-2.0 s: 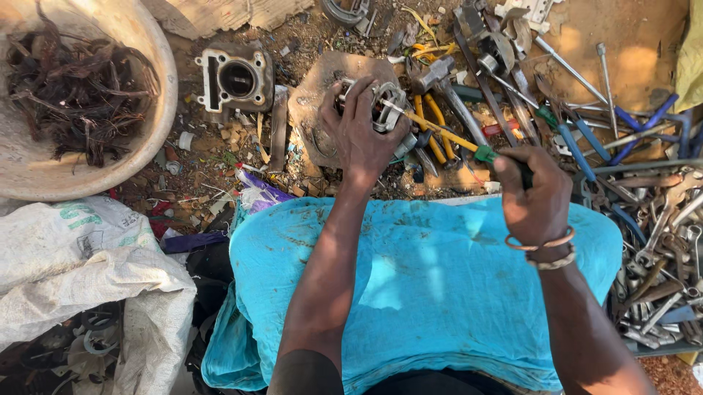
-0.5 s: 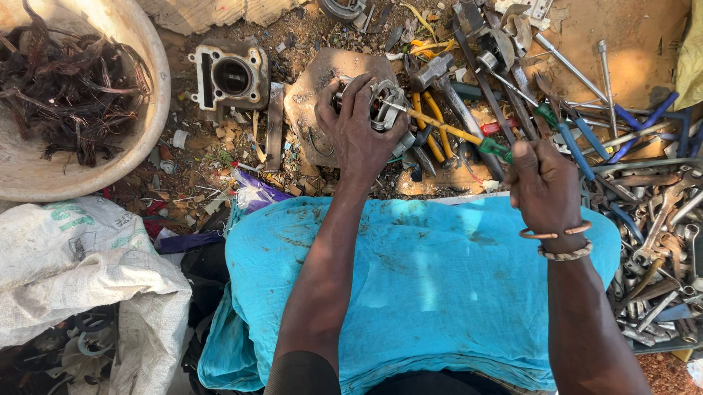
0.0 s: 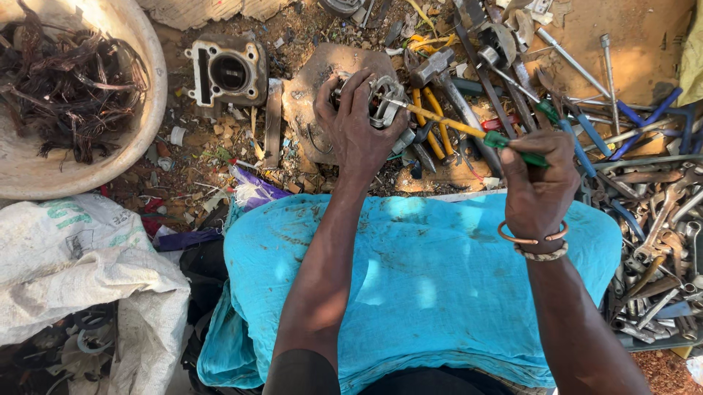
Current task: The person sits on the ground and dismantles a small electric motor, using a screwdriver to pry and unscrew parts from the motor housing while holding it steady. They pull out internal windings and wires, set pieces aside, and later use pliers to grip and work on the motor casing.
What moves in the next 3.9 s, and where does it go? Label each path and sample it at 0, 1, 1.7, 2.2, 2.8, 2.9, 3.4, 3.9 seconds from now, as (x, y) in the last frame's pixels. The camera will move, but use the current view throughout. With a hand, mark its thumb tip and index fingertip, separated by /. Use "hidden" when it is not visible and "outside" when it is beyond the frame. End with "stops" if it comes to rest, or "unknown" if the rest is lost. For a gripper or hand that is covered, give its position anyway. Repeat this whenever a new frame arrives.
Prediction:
left hand: (405, 118)/(375, 82) (402, 113)/(373, 78) (404, 116)/(374, 79) (404, 113)/(371, 79) (380, 134)/(371, 76) (379, 131)/(372, 76) (380, 120)/(370, 76) (377, 141)/(367, 82)
right hand: (511, 138)/(517, 142) (515, 137)/(515, 147) (512, 140)/(516, 146) (510, 143)/(517, 132) (517, 127)/(505, 122) stops

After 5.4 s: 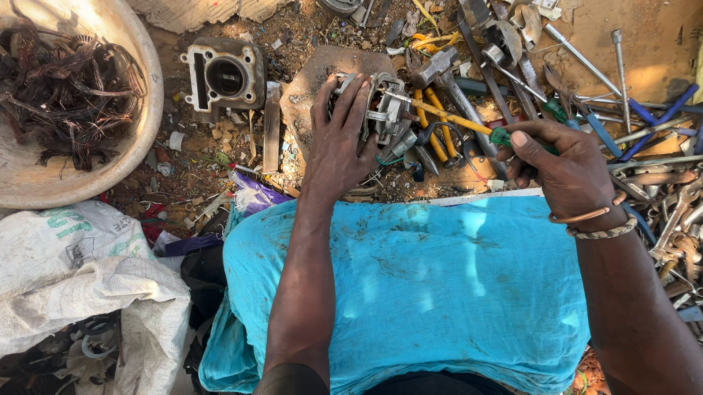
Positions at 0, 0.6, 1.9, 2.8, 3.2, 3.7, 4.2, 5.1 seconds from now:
green-handled screwdriver with yellow shaft: (479, 128) (480, 127) (476, 134) (475, 133) (475, 130) (475, 131) (587, 108) (442, 72)
small electric motor body with coloured wires: (366, 103) (365, 105) (363, 107) (360, 106) (361, 104) (361, 104) (355, 102) (347, 104)
left hand: (369, 140)/(366, 86) (397, 156)/(365, 86) (399, 155)/(364, 80) (394, 144)/(354, 72) (371, 120)/(359, 78) (373, 119)/(357, 76) (374, 121)/(350, 73) (375, 130)/(336, 68)
right hand: (519, 138)/(507, 133) (520, 134)/(508, 136) (496, 148)/(521, 133) (514, 139)/(528, 143) (510, 142)/(522, 147) (509, 152)/(529, 134) (550, 140)/(557, 117) (429, 102)/(434, 104)

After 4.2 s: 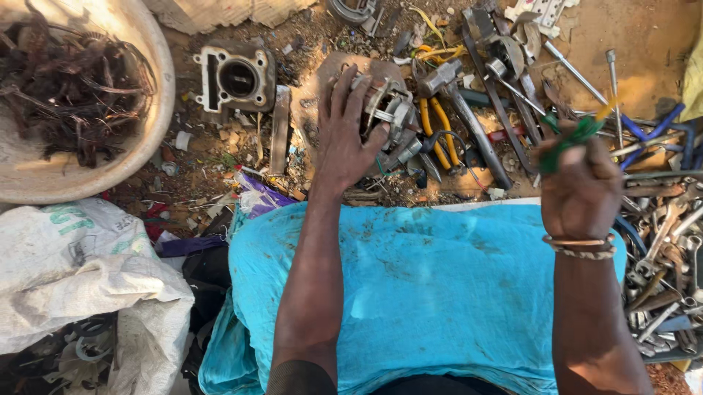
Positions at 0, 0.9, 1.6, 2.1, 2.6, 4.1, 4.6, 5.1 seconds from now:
green-handled screwdriver with yellow shaft: (599, 116) (462, 77) (475, 145) (566, 128) (549, 143) (518, 144) stops
small electric motor body with coloured wires: (370, 106) (363, 108) (347, 118) (378, 123) (377, 147) (348, 138) (343, 141) (351, 136)
metal motor end housing with rotor: hidden hidden hidden hidden hidden (256, 164) (241, 166) (227, 167)
metal motor end bracket with brush holders: hidden hidden hidden hidden hidden hidden (381, 107) (389, 120)
left hand: (386, 126)/(364, 79) (386, 135)/(351, 73) (368, 116)/(339, 83) (417, 156)/(417, 116) (372, 191)/(357, 158) (283, 186)/(228, 130) (302, 156)/(234, 107) (383, 170)/(356, 125)
right hand: (559, 147)/(566, 126) (440, 109)/(444, 111) (445, 173)/(456, 162) (526, 145)/(539, 136) (510, 157)/(513, 149) (355, 175)/(346, 104) (383, 129)/(377, 91) (386, 134)/(385, 112)

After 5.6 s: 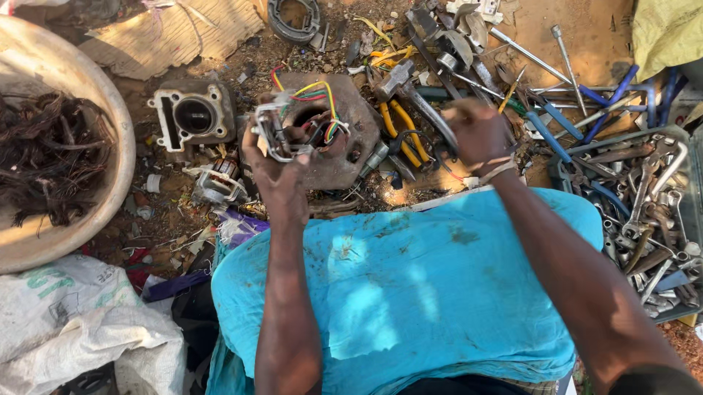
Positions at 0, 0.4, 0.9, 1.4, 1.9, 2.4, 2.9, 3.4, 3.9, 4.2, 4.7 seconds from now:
green-handled screwdriver with yellow shaft: (503, 105) (503, 105) (503, 105) (503, 105) (503, 105) (503, 105) (503, 105) (503, 105) (448, 156) (482, 140) (364, 237)
blue-handled cutting pliers: (529, 112) (529, 112) (545, 114) (584, 129) (362, 218) (349, 214) (546, 95) (564, 110) (558, 115) stops
metal motor end bracket with brush holders: (279, 129) (274, 136) (259, 153) (251, 164) (256, 172) (261, 171) (254, 168) (258, 162) (273, 162) (282, 154) (271, 179)
left hand: (311, 155)/(259, 119) (289, 143)/(265, 134) (249, 143)/(251, 136) (244, 144)/(256, 148) (252, 154)/(263, 137) (257, 154)/(266, 142) (252, 160)/(252, 138) (268, 155)/(252, 133) (255, 160)/(264, 132) (260, 159)/(259, 132) (243, 169)/(275, 146)
right hand: (439, 112)/(444, 103) (486, 123)/(501, 117) (536, 133)/(541, 111) (572, 145)/(581, 116) (354, 246)/(347, 228) (337, 237)/(344, 227) (522, 126)/(523, 112) (556, 125)/(571, 117) (436, 170)/(454, 156) (477, 165)/(477, 145) (379, 259)/(380, 237)

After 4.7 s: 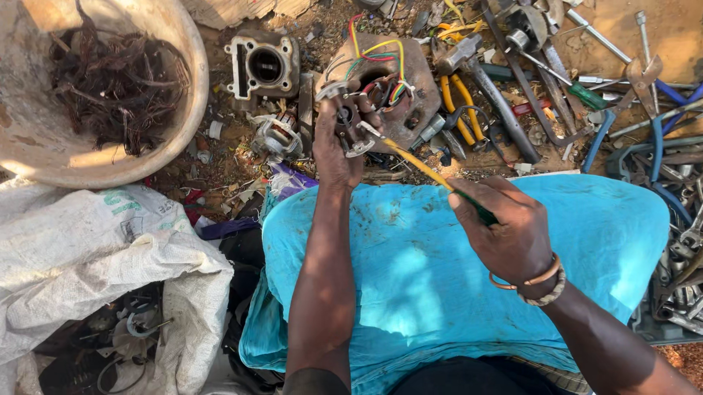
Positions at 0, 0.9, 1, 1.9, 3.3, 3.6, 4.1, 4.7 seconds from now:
green-handled screwdriver with yellow shaft: (437, 179) (442, 171) (442, 171) (428, 160) (413, 168) (436, 162) (471, 158) (465, 132)
metal motor end bracket with brush holders: (347, 118) (349, 113) (349, 113) (342, 113) (347, 116) (350, 118) (376, 144) (384, 137)
left hand: (325, 102)/(355, 87) (336, 99)/(354, 85) (340, 99)/(355, 85) (304, 98)/(343, 88) (315, 96)/(342, 86) (319, 101)/(355, 97) (341, 130)/(371, 116) (353, 124)/(391, 112)
right hand: (450, 201)/(455, 180) (455, 190)/(453, 168) (455, 186)/(451, 167) (437, 183)/(432, 155) (425, 185)/(408, 157) (451, 181)/(446, 152) (511, 174)/(512, 164) (419, 144)/(445, 104)

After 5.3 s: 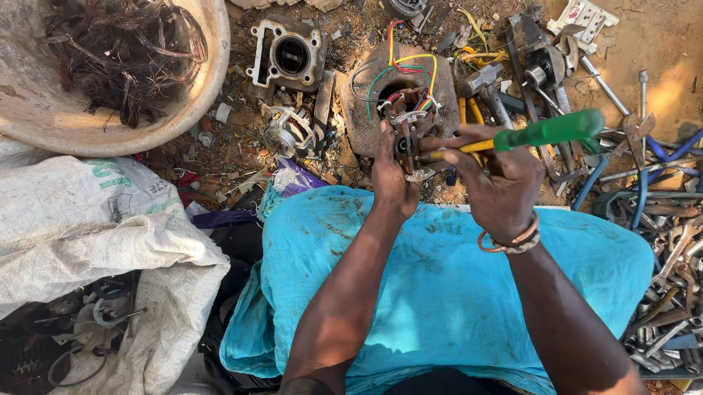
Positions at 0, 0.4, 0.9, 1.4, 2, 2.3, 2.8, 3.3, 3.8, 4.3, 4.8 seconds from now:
green-handled screwdriver with yellow shaft: (492, 144) (490, 143) (453, 138) (454, 136) (371, 207) (530, 179) (486, 207) (483, 211) (475, 202) (469, 206) (483, 168)
metal motor end bracket with brush holders: (410, 145) (409, 145) (415, 145) (418, 145) (428, 135) (414, 135) (398, 144) (397, 144) (389, 138) (386, 142) (393, 140)
left hand: (380, 127)/(423, 119) (382, 126)/(421, 120) (391, 125)/(420, 117) (399, 125)/(423, 122) (394, 112)/(437, 115) (379, 114)/(414, 105) (364, 121)/(395, 123) (363, 122)/(394, 120) (361, 122)/(385, 111) (363, 132)/(383, 119) (366, 127)/(386, 118)
right hand: (448, 156)/(462, 130) (451, 158)/(459, 138) (435, 157)/(440, 152) (426, 163)/(423, 160) (380, 232)/(372, 180) (516, 178)/(530, 168) (501, 213)/(598, 217) (490, 223)/(554, 236) (510, 228)/(510, 206) (476, 222)/(466, 196) (517, 187)/(530, 162)

